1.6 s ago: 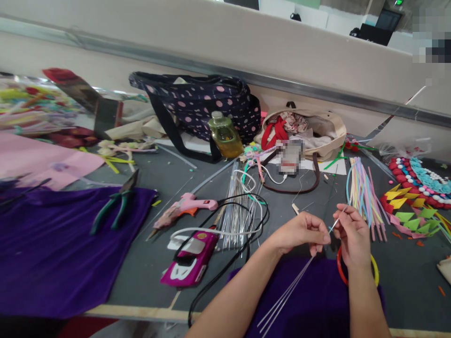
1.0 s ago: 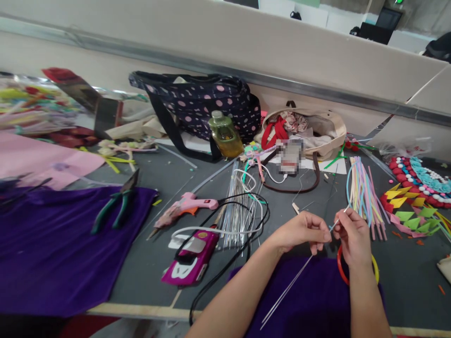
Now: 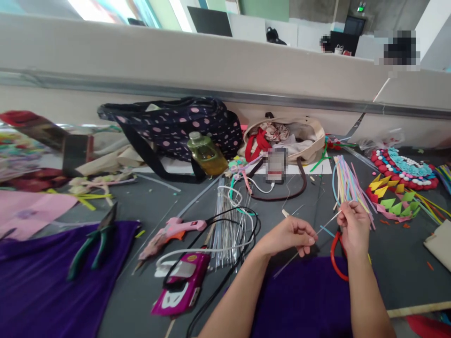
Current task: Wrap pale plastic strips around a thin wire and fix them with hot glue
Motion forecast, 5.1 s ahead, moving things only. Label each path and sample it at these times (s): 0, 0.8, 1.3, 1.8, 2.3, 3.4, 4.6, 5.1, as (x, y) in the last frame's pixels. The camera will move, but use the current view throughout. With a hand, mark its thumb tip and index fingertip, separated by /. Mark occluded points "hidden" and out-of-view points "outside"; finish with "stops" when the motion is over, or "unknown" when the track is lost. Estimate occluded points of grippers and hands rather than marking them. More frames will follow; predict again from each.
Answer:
bundle of thin silver wires: (314, 238) (324, 254) (322, 264) (302, 281) outside outside (267, 332) (277, 305)
left hand: (317, 244)/(317, 243) (323, 273)/(323, 263) (327, 285)/(324, 272) (308, 323)/(305, 297) outside outside (242, 325)/(247, 300) (264, 282)/(268, 276)
right hand: (342, 203)/(345, 208) (362, 203)/(366, 194) (331, 218)/(327, 209) (296, 270)/(296, 256) (265, 336)/(272, 307) outside/(285, 337) outside/(292, 337) outside/(294, 329)

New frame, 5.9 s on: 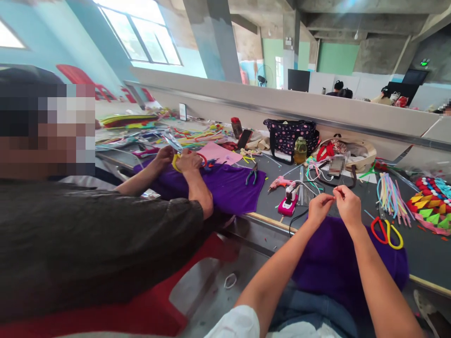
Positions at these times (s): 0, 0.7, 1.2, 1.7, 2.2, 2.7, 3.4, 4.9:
bundle of thin silver wires: (332, 194) (334, 203) (338, 200) (347, 228) (344, 241) (344, 247) (344, 249) (337, 240)
left hand: (332, 202)/(335, 201) (334, 210)/(336, 208) (340, 218)/(338, 216) (344, 256)/(340, 252) (343, 257)/(340, 253) (343, 264)/(340, 260) (344, 265)/(345, 258) (330, 252)/(337, 249)
right hand: (336, 192)/(333, 192) (336, 198)/(335, 199) (346, 192)/(342, 193) (359, 195)/(356, 194) (363, 202)/(360, 198) (369, 199)/(365, 194) (364, 204)/(364, 199) (356, 213)/(355, 213)

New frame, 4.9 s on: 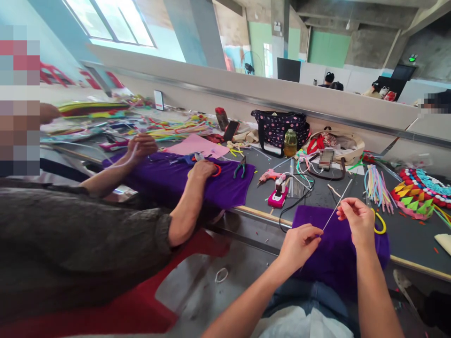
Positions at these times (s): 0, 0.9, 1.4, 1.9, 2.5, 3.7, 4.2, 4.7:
bundle of thin silver wires: (324, 229) (325, 236) (317, 233) (318, 203) (303, 187) (271, 179) (290, 178) (320, 169)
pink hot glue gun: (269, 175) (269, 175) (269, 175) (269, 175) (269, 175) hidden (320, 123) (358, 163)
left hand: (318, 240)/(324, 237) (325, 252)/(326, 246) (317, 248)/(318, 242) (317, 215)/(319, 213) (304, 192)/(306, 192) (275, 188)/(275, 189) (292, 176)/(292, 176) (322, 165)/(322, 166)
right hand: (343, 202)/(341, 203) (345, 203)/(341, 204) (320, 206)/(320, 204) (327, 173)/(328, 177) (315, 155)/(309, 161) unknown

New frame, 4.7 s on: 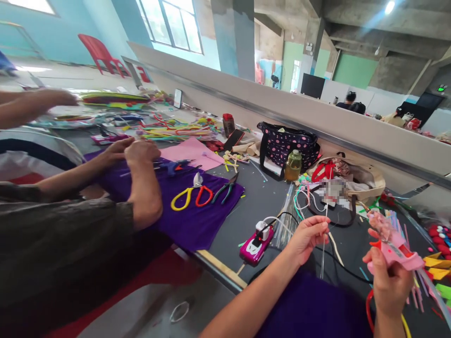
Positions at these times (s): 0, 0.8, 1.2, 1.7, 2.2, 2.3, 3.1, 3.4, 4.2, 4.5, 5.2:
bundle of thin silver wires: (326, 228) (334, 221) (333, 218) (333, 214) (332, 213) (332, 214) (331, 211) stops
pink hot glue gun: (391, 242) (363, 237) (360, 237) (360, 237) (358, 236) (358, 237) (358, 237) (358, 238) (358, 240) (358, 239) (361, 238)
left hand: (329, 225)/(329, 221) (338, 221)/(336, 224) (337, 220)/(335, 223) (336, 220)/(335, 222) stops
right hand: (372, 248)/(371, 255) (354, 246)/(353, 246) (351, 248)/(350, 248) (351, 249)/(350, 248) (350, 247)/(348, 247) (349, 248)/(348, 248) (349, 249)/(349, 247) (348, 251)/(349, 248) (347, 254)/(348, 248) (348, 252)/(349, 248) (349, 250)/(349, 248)

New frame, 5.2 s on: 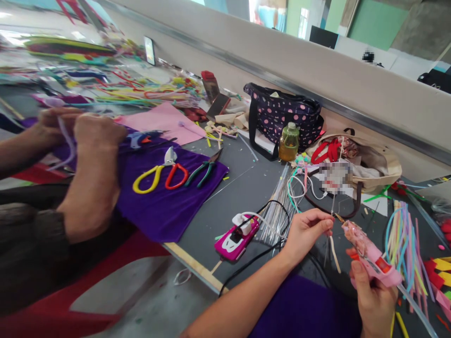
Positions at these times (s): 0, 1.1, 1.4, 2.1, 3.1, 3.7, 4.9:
bundle of thin silver wires: (333, 208) (339, 214) (342, 216) (340, 217) (346, 216) stops
pink hot glue gun: (371, 253) (376, 255) (377, 256) (378, 256) (382, 256) (385, 257) (387, 258)
left hand: (336, 223)/(334, 223) (340, 231)/(339, 231) (341, 233)/(341, 233) (341, 233)/(340, 233) (342, 237)/(342, 236) stops
right hand: (352, 265)/(351, 256) (358, 267)/(355, 260) (358, 267)/(356, 263) (357, 268)/(357, 261) (363, 267)/(360, 259) stops

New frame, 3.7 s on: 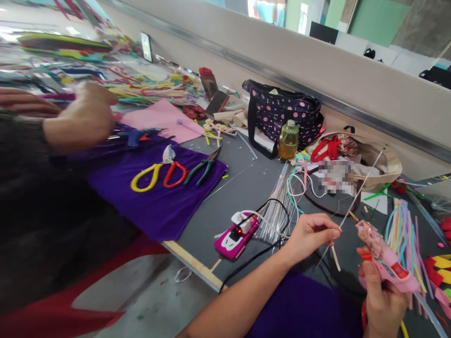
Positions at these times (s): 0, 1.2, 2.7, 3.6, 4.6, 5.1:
pink hot glue gun: (385, 255) (387, 256) (397, 258) (376, 252) (378, 253) (374, 253)
right hand: (364, 264)/(362, 257) (365, 264)/(363, 256) (375, 264)/(370, 261) (362, 264)/(361, 254) stops

